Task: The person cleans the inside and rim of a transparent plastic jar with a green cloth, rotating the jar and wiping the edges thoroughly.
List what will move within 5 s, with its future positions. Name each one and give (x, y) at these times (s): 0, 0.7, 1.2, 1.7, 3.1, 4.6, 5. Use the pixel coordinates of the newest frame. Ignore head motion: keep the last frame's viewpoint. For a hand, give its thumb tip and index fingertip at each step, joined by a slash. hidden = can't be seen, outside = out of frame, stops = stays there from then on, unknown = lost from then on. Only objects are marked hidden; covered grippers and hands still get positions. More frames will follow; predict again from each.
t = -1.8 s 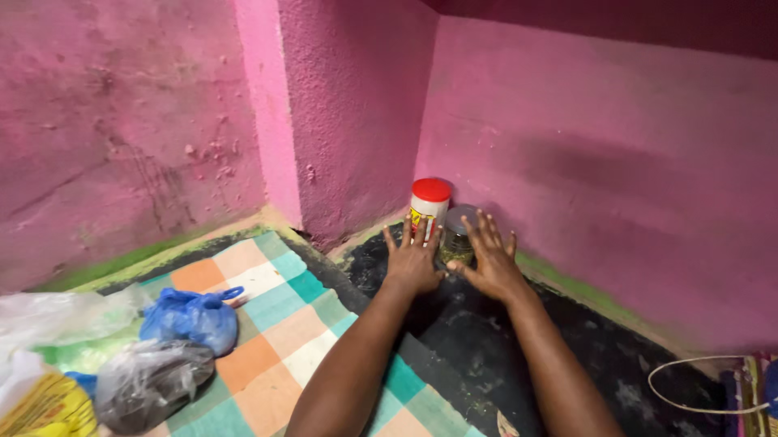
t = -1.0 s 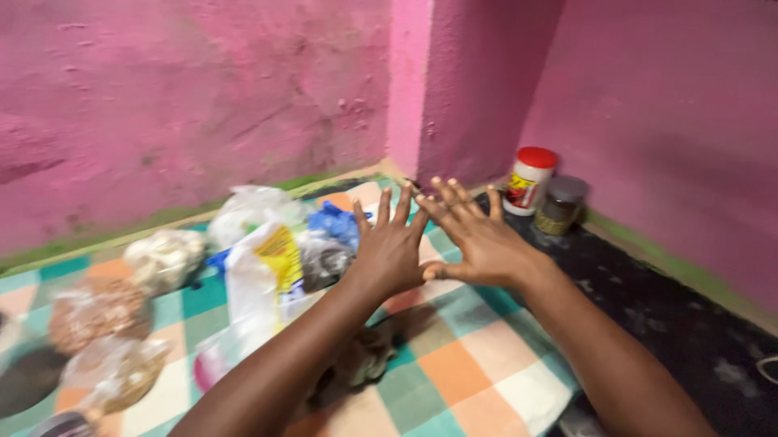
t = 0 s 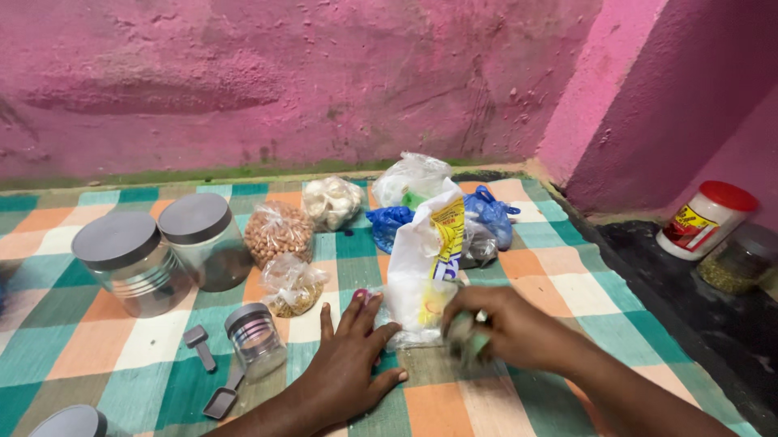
green cloth: (467, 336) (387, 372) (315, 427) outside hidden outside outside
transparent plastic jar: (212, 255) (212, 255) (212, 255) (94, 328) outside outside outside
grey jar lid: (194, 217) (194, 217) (194, 217) (138, 288) outside outside outside
left hand: (402, 378)/(396, 325) (379, 371)/(358, 304) (168, 283)/(80, 243) (185, 311)/(125, 260) outside/(137, 426) outside/(112, 408) outside/(182, 426)
right hand: (468, 335)/(450, 327) (426, 354)/(411, 345) (367, 405)/(347, 385) (349, 412)/(326, 400) outside (301, 373)/(266, 363) outside/(194, 394)

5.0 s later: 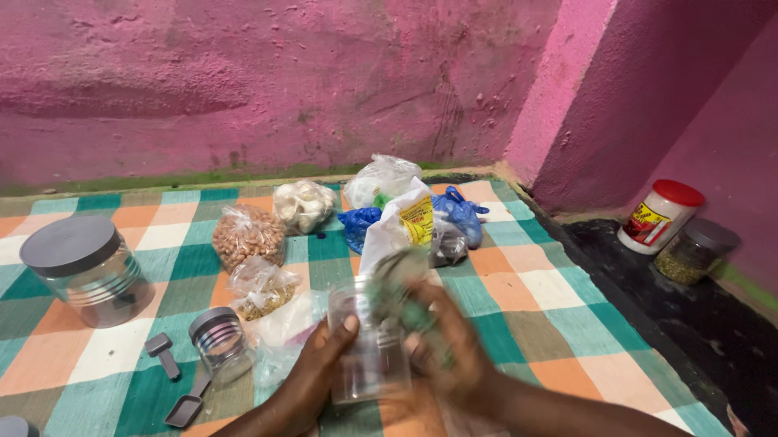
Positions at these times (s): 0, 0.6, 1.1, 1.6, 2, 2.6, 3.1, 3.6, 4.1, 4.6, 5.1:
green cloth: (404, 301) (420, 314) (423, 317) (419, 366) (434, 307) (412, 327) (396, 366) (413, 393) (394, 358) (402, 383) (438, 310)
transparent plastic jar: (367, 342) (367, 353) (372, 357) (367, 351) (385, 374) (385, 333) (392, 352) (394, 366) (395, 352) (393, 364) (340, 294)
left hand: (355, 316)/(371, 313) (355, 326)/(360, 304) (365, 332)/(364, 305) (359, 320)/(365, 307) (381, 366)/(380, 308) (372, 376)/(335, 279) (352, 330)/(360, 295) (360, 350)/(367, 302) (366, 363)/(352, 283) (366, 358)/(361, 295) (297, 292)/(296, 266)
right hand: (411, 339)/(413, 283) (406, 333)/(400, 292) (420, 340)/(406, 295) (401, 397)/(392, 354) (430, 316)/(414, 296) (431, 317)/(409, 308) outside/(372, 351) outside/(369, 382) (417, 411)/(371, 322) (407, 428)/(354, 365) (444, 327)/(424, 306)

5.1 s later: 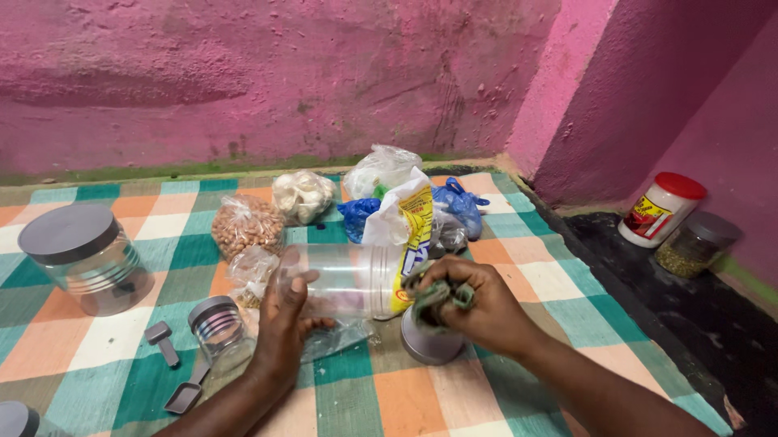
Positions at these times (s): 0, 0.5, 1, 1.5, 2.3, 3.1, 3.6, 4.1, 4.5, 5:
green cloth: (438, 297) (420, 335) (401, 307) (402, 334) (399, 344) (400, 349) (463, 278) (432, 317) (399, 362) (444, 248)
transparent plastic jar: (340, 282) (362, 306) (369, 301) (370, 309) (369, 316) (370, 316) (372, 300) (381, 324) (366, 333) (363, 295)
left hand: (297, 278)/(296, 253) (325, 295)/(318, 264) (339, 299)/(329, 260) (337, 293)/(337, 269) (332, 290)/(340, 271) (327, 289)/(345, 274) (350, 314)/(323, 259) (379, 367)/(357, 282) (386, 378)/(364, 291) (363, 330)/(328, 275)
right hand: (443, 315)/(424, 293) (408, 371)/(375, 328) (414, 332)/(395, 296) (408, 365)/(392, 335) (408, 378)/(381, 338) (418, 397)/(377, 338) (434, 280)/(442, 256) (402, 314)/(397, 266) (381, 375)/(360, 322) (431, 261)/(436, 231)

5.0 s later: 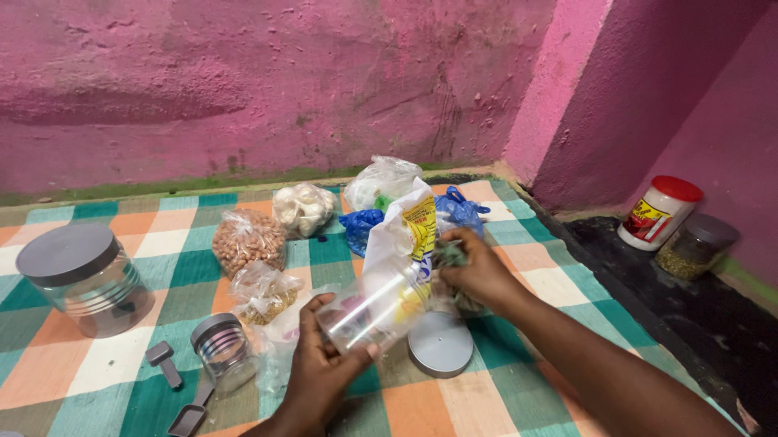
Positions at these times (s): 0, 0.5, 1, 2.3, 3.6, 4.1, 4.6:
green cloth: (450, 261) (400, 214) (357, 172) (382, 310) (365, 324) (357, 315) (356, 317)
transparent plastic jar: (371, 312) (355, 298) (356, 299) (366, 318) (373, 329) stops
white and yellow packet: (402, 237) (339, 229) (335, 136) (317, 154) stops
left hand: (373, 347)/(335, 292) (349, 335)/(316, 291) (344, 333)/(314, 289) (325, 310)/(327, 291) (332, 317)/(337, 286) (336, 312)/(344, 289) (338, 314)/(343, 286)
right hand: (438, 274)/(442, 244) (351, 280)/(356, 254) (340, 177)/(346, 169) (418, 306)/(403, 304) (378, 370)/(341, 338) (388, 370)/(347, 335) (389, 377)/(354, 328)

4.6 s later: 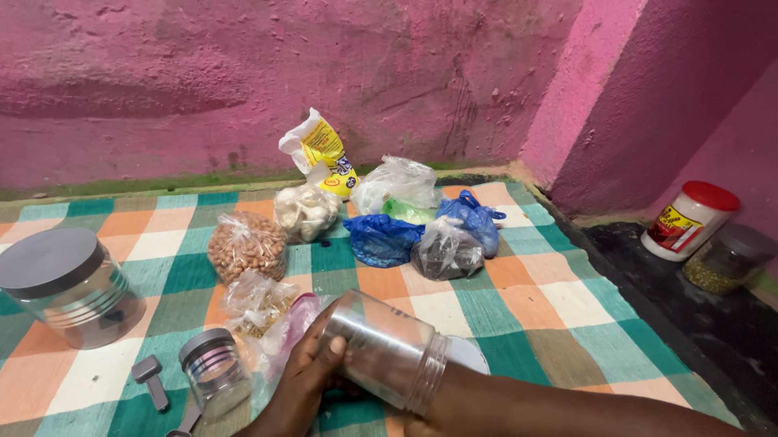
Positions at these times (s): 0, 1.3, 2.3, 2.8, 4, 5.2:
green cloth: (359, 346) (359, 360) (369, 385) (360, 360) (364, 362) (396, 309)
transparent plastic jar: (383, 352) (389, 366) (387, 368) (385, 365) (381, 368) (368, 344)
left hand: (339, 339)/(345, 302) (349, 362)/(353, 309) (352, 367)/(354, 310) (354, 369)/(353, 310) (338, 354)/(343, 302) (373, 391)/(337, 304)
right hand: (396, 417)/(356, 361) (405, 433)/(357, 385) outside/(357, 359) outside/(366, 365) outside/(353, 390) (396, 337)/(390, 290)

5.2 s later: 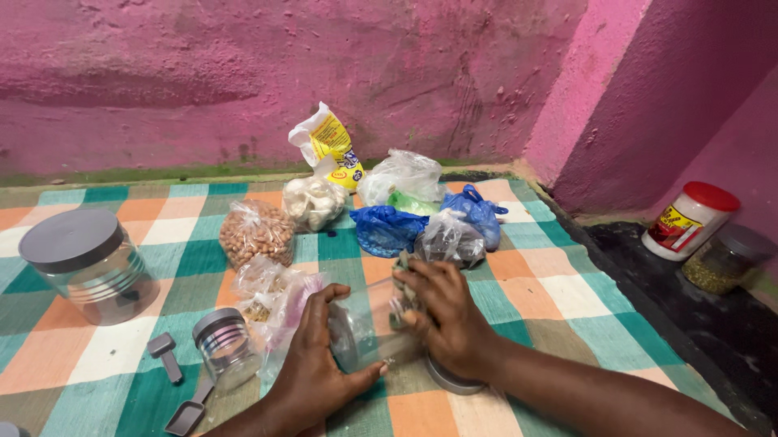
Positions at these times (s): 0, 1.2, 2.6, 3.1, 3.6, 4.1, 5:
green cloth: (402, 291) (374, 323) (360, 335) (371, 317) (406, 260) (376, 310) (424, 289)
transparent plastic jar: (374, 324) (388, 323) (391, 324) (401, 324) (386, 331) (391, 319) (385, 318)
left hand: (378, 368)/(345, 286) (388, 380)/(356, 296) (388, 379)/(361, 292) (392, 391)/(364, 294) (389, 381)/(359, 293) (387, 375)/(350, 290) (362, 364)/(352, 276)
right hand: (402, 318)/(397, 273) (386, 354)/(380, 289) (389, 362)/(367, 317) (387, 409)/(370, 326) (402, 351)/(401, 272) (389, 387)/(366, 315) (417, 340)/(424, 250)

